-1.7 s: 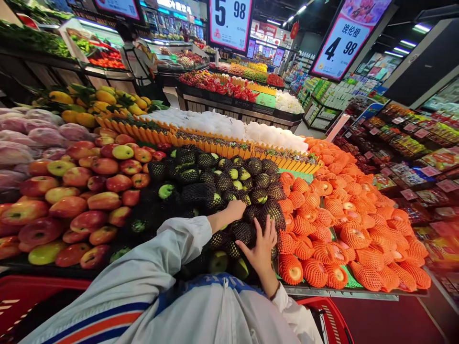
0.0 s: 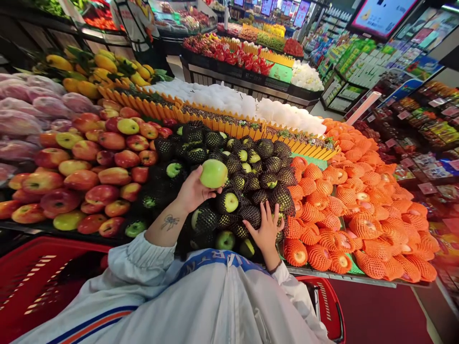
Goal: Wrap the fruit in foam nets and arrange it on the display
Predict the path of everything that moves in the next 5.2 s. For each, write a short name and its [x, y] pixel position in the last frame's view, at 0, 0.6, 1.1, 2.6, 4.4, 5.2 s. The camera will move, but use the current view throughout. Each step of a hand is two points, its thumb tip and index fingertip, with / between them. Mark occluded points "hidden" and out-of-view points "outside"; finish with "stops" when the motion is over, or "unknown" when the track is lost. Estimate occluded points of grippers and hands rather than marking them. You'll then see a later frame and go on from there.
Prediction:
green apple: [226, 182] [190, 174] [208, 190] [216, 223] [249, 235] [250, 256]
black foam net: hidden hidden hidden [251, 245] [246, 256] [250, 250]
right hand: [246, 219]/[261, 204] [247, 227]/[249, 222] [243, 231]/[243, 221] [243, 245]/[241, 242] [252, 241]/[255, 240] [264, 224]/[262, 226]

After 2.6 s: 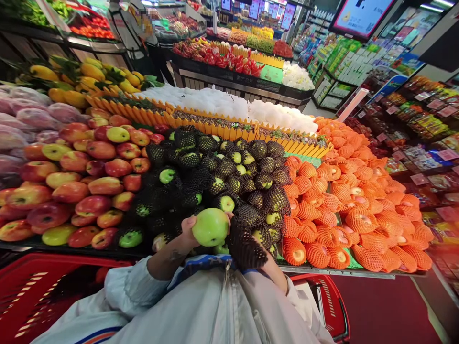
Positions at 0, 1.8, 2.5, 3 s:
green apple: [211, 227] [245, 237] [247, 258] [243, 235]
black foam net: [247, 247] [243, 259] [247, 252] [242, 235]
left hand: [192, 219]/[225, 222] [246, 231]/[251, 239] [239, 239]/[246, 254] [242, 220]/[249, 223]
right hand: [239, 248]/[238, 245] [248, 242]/[251, 241] [260, 225]/[258, 227] [242, 257]/[249, 216]

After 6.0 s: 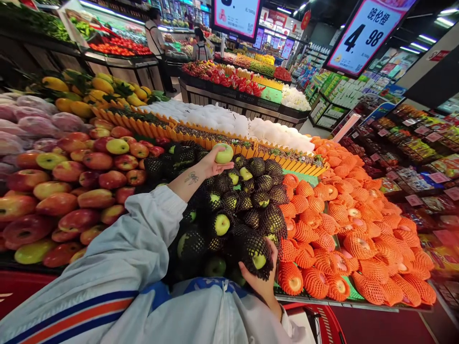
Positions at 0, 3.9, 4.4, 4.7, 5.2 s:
green apple: [224, 154] [228, 276] [236, 274] [233, 264] [227, 176]
black foam net: hidden [231, 267] [236, 271] [234, 262] [228, 176]

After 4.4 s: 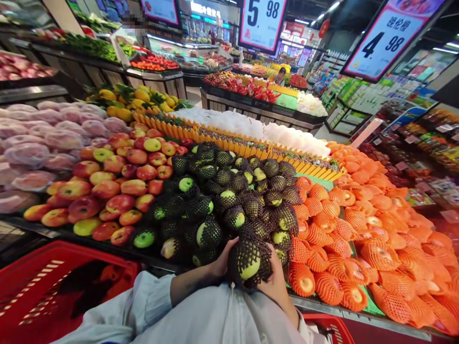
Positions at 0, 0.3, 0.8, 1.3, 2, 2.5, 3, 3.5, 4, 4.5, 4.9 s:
green apple: [249, 263] [246, 254] [243, 173] hidden hidden hidden hidden hidden hidden hidden hidden
black foam net: [250, 260] [247, 252] [245, 173] hidden hidden hidden hidden hidden hidden hidden hidden
green apple: [259, 175] [259, 175] [259, 175] [259, 175] [260, 175] [258, 166] [255, 194] [256, 223] [248, 220] stops
black foam net: hidden hidden hidden hidden hidden hidden hidden hidden hidden [182, 219] [200, 222]
left hand: [237, 241]/[249, 244] [235, 256]/[239, 238] [245, 173]/[235, 167] [262, 188]/[263, 185] [258, 183]/[263, 167] [258, 172]/[260, 159] [255, 202]/[254, 184] [253, 237]/[261, 213] [223, 210]/[222, 198] [187, 203]/[182, 203] [206, 208]/[200, 204]
right hand: [251, 271]/[255, 248] [251, 261]/[255, 240] [243, 242]/[250, 221] [244, 241]/[249, 222] [243, 241]/[247, 223] [246, 242]/[247, 222] [241, 238]/[256, 219] [253, 237]/[267, 223] [243, 236]/[257, 219] [241, 239]/[258, 219] [248, 239]/[266, 220]

